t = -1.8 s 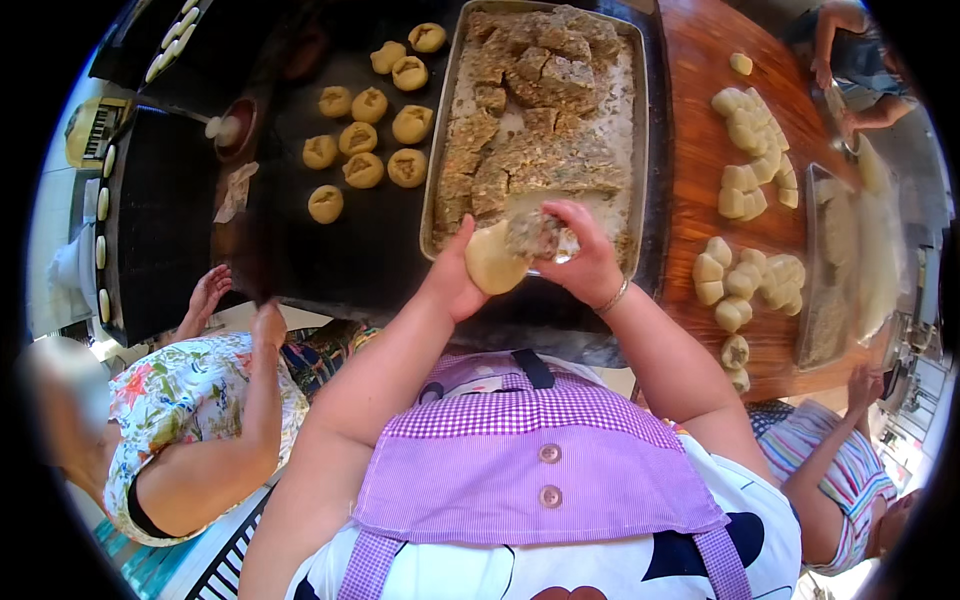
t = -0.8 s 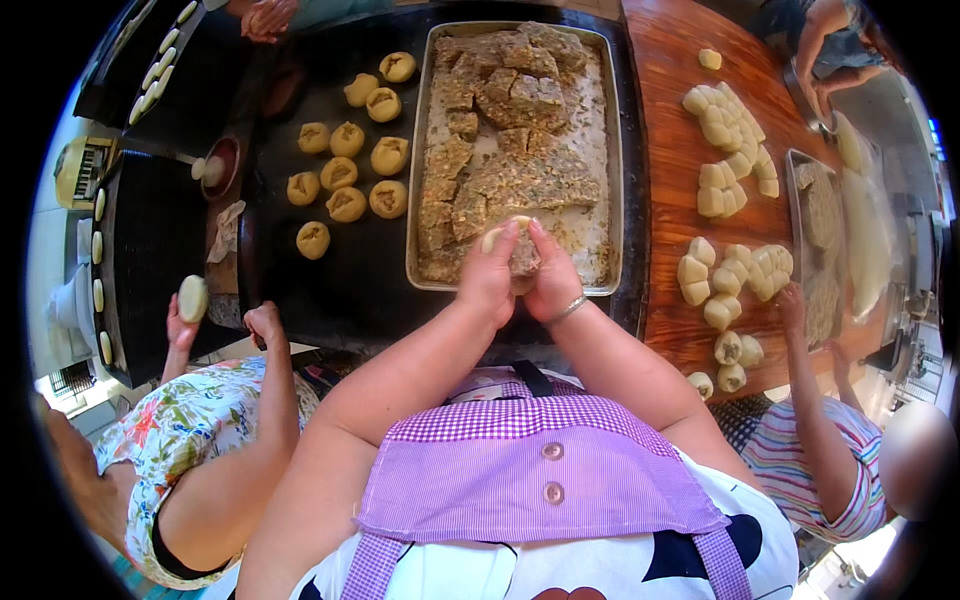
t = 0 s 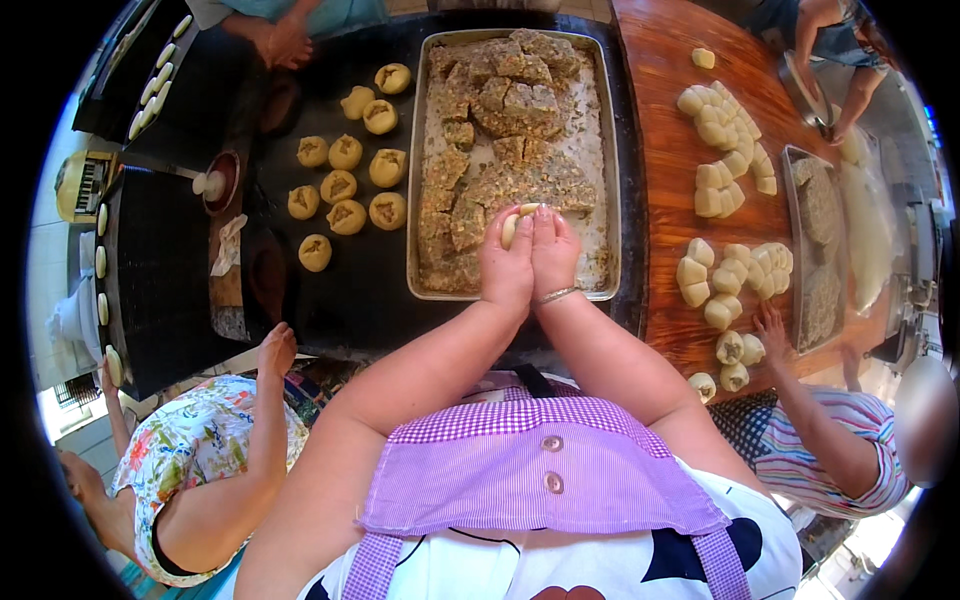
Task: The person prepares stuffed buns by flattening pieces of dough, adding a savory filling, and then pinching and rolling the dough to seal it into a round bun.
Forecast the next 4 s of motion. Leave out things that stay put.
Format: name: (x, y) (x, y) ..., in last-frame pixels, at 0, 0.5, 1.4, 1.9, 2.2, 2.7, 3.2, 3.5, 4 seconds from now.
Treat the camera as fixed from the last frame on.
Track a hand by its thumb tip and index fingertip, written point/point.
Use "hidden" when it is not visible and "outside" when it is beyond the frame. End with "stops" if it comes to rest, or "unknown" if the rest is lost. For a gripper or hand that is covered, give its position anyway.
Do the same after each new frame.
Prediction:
dough round / stuffed bun: (518, 226) (518, 220) (532, 222) (556, 225) (557, 231) (564, 228) (559, 238) (565, 225) (585, 247)
chunk of brown filling: (530, 228) (528, 232) (542, 238) (552, 228) (557, 227) (564, 226) (558, 229) (567, 232) (584, 237)
left hand: (530, 220)/(521, 208) (508, 205)/(519, 198) (531, 217)/(534, 193) (519, 201)/(532, 185) (541, 220)/(552, 205) (550, 196)/(533, 175) (530, 218)/(545, 200) (550, 213)/(560, 200) (558, 215)/(572, 193)
right hand: (540, 209)/(528, 212) (560, 197)/(540, 200) (562, 199)/(531, 193) (586, 203)/(558, 196) (552, 230)/(554, 201) (589, 214)/(579, 203) (601, 219)/(573, 211) (574, 229)/(582, 208) (603, 229)/(581, 211)

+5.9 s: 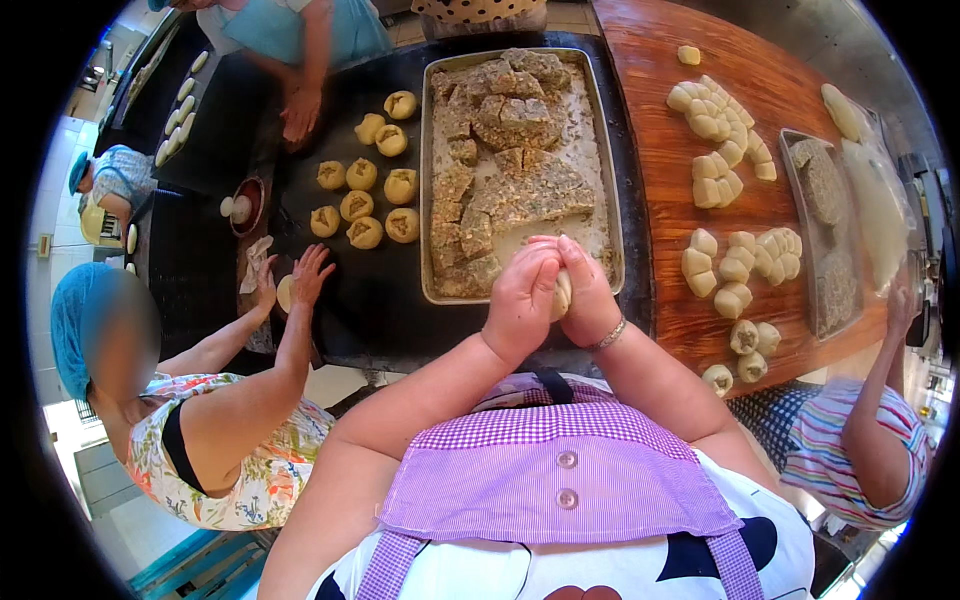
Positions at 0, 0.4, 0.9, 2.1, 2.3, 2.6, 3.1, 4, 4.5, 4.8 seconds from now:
dough round / stuffed bun: (559, 291) (546, 305) (521, 304) (509, 325) (500, 353) (488, 316) (428, 313) (364, 267) stops
piece of pale dough: (703, 283) (703, 283) (703, 283) (703, 283) (703, 283) (703, 283) (703, 283) (703, 283) (694, 308) (686, 335)
left hand: (559, 268)/(563, 254) (547, 301)/(550, 267) (541, 297)/(536, 269) (521, 313)/(522, 275) (513, 342)/(525, 308) (522, 321)/(492, 265) (409, 274)/(437, 275) (367, 258)/(348, 252) (426, 301)/(434, 289) (480, 294)/(482, 262)
right hand: (567, 238)/(536, 239) (577, 240)/(525, 233) (543, 238)/(506, 250) (536, 249)/(497, 234) (524, 255)/(470, 262) (515, 253)/(470, 266) (526, 247)/(487, 264) (680, 305)/(689, 301) (675, 306)/(694, 303) (665, 341)/(693, 326)

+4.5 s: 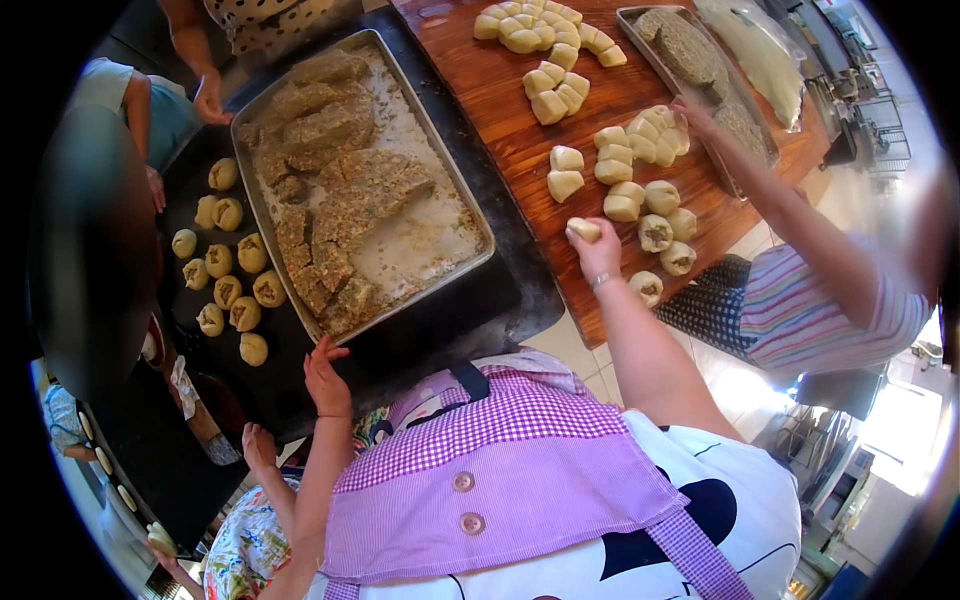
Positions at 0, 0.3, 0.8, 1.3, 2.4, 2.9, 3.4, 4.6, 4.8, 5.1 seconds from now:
piece of pale dough: (583, 229) (589, 260) (583, 267) (572, 275) (581, 266) (572, 255) (570, 265) (574, 261) (574, 262) (425, 307)
left hand: (319, 350)/(323, 333) (358, 322)/(344, 292) (409, 329)/(407, 305) (405, 321)/(407, 300) (529, 302)/(544, 260) (580, 316)/(595, 268) (572, 343)/(591, 295) (557, 328)/(574, 287) (493, 298)/(486, 274) (362, 296)/(415, 276)
right hand: (565, 234)/(584, 222) (570, 272)/(594, 245) (571, 239)/(583, 209) (559, 229)/(580, 201) (588, 269)/(618, 249) (589, 281)/(610, 253) (617, 317)/(640, 292) (586, 270)/(602, 266) (572, 271)/(579, 260) (438, 310)/(434, 297)

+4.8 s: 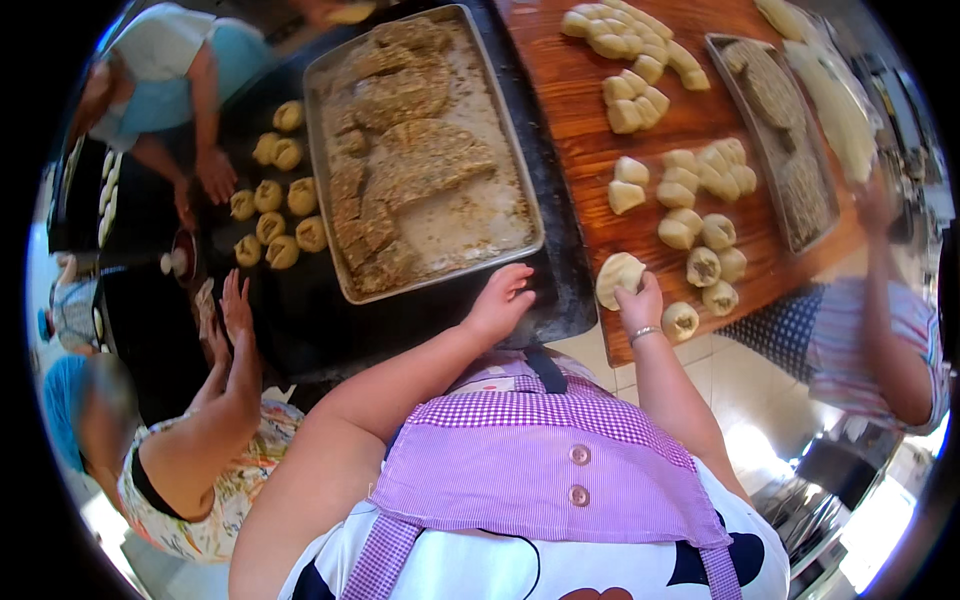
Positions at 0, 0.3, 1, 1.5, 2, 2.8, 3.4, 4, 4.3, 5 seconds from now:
piece of pale dough: (619, 279) (463, 289) (371, 314) (391, 261) (422, 238) (440, 239) (435, 244) (445, 219) (438, 222) (452, 199)
chunk of brown filling: (394, 259) (394, 259) (412, 263) (391, 247) (414, 238) (440, 258) (431, 246) (441, 229) (433, 235) (444, 198)
left hand: (531, 296)/(530, 271) (403, 265)/(459, 258) (334, 305)/(364, 287) (357, 241)/(390, 226) (396, 221)/(422, 210) (433, 227)/(431, 217) (407, 213)/(433, 211) (413, 193)/(422, 190) (398, 210)/(423, 195) (405, 185)/(426, 171)
right hand: (616, 288)/(625, 279) (474, 296)/(474, 282) (422, 283)/(420, 252) (403, 266)/(392, 218) (447, 193)/(436, 193) (439, 220)/(435, 229) (436, 206)/(428, 212) (455, 194)/(441, 201) (450, 196)/(446, 183) (469, 172)/(452, 170)

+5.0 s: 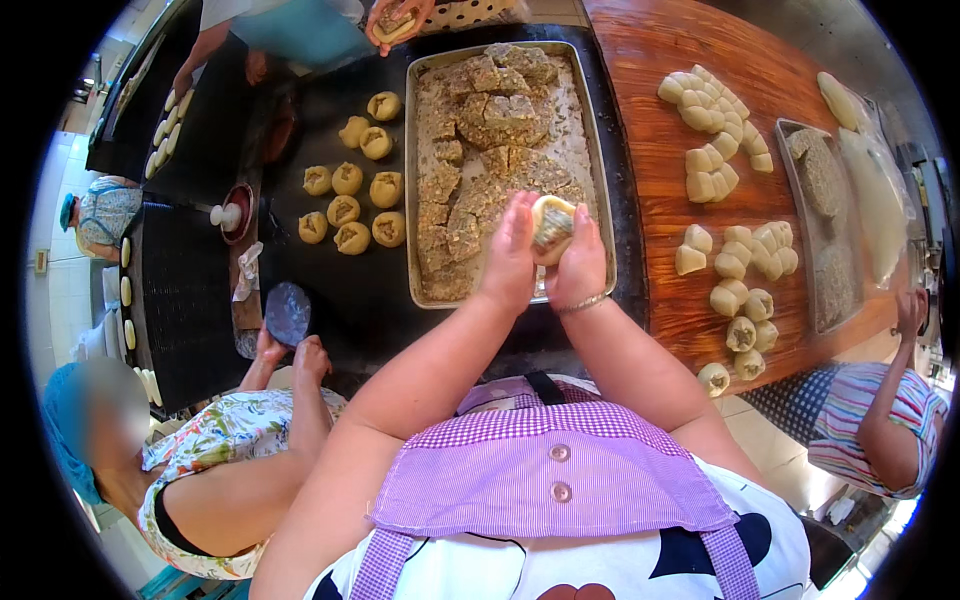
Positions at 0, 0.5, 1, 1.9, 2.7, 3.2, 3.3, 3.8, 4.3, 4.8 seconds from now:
piece of pale dough: (552, 228) (548, 234) (560, 239) (542, 245) (543, 238) (545, 251) (543, 249) (532, 253) (629, 248) (714, 302)
left hand: (520, 205)/(535, 196) (552, 234)/(550, 216) (552, 233)/(562, 218) (529, 234)/(544, 224) (505, 216)/(530, 216) (535, 232)/(539, 210) (548, 246)/(549, 216) (561, 273)/(558, 235) (658, 282)/(659, 236) (722, 305)/(719, 285)
right hand: (577, 208)/(558, 202) (560, 235)/(553, 217) (572, 237)/(566, 211) (554, 243)/(558, 218) (527, 260)/(542, 206) (568, 229)/(564, 226) (564, 234)/(562, 234) (567, 251)/(549, 218) (648, 225)/(655, 202) (729, 292)/(696, 278)

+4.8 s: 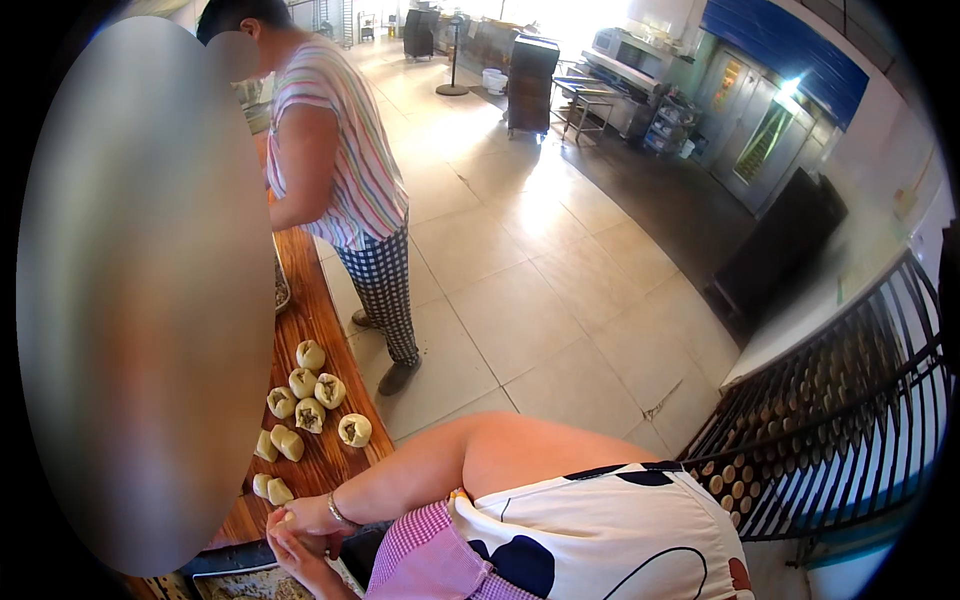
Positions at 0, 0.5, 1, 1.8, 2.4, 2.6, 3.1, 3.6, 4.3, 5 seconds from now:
piece of pale dough: (283, 523) (320, 573) outside outside outside outside outside outside outside outside
piece of pale dough: (279, 492) (279, 492) (279, 492) (279, 492) (279, 492) (279, 492) (279, 492) (279, 492) (275, 482) (328, 480)
left hand: (278, 527)/(275, 513) (303, 562)/(276, 551) (325, 598)/(318, 588) outside outside outside outside outside outside outside
right hand: (268, 526)/(279, 542) (267, 534)/(288, 568) (290, 579)/(312, 595) outside outside outside outside (333, 538)/(341, 538) (292, 479)/(279, 445) (353, 480)/(328, 467)

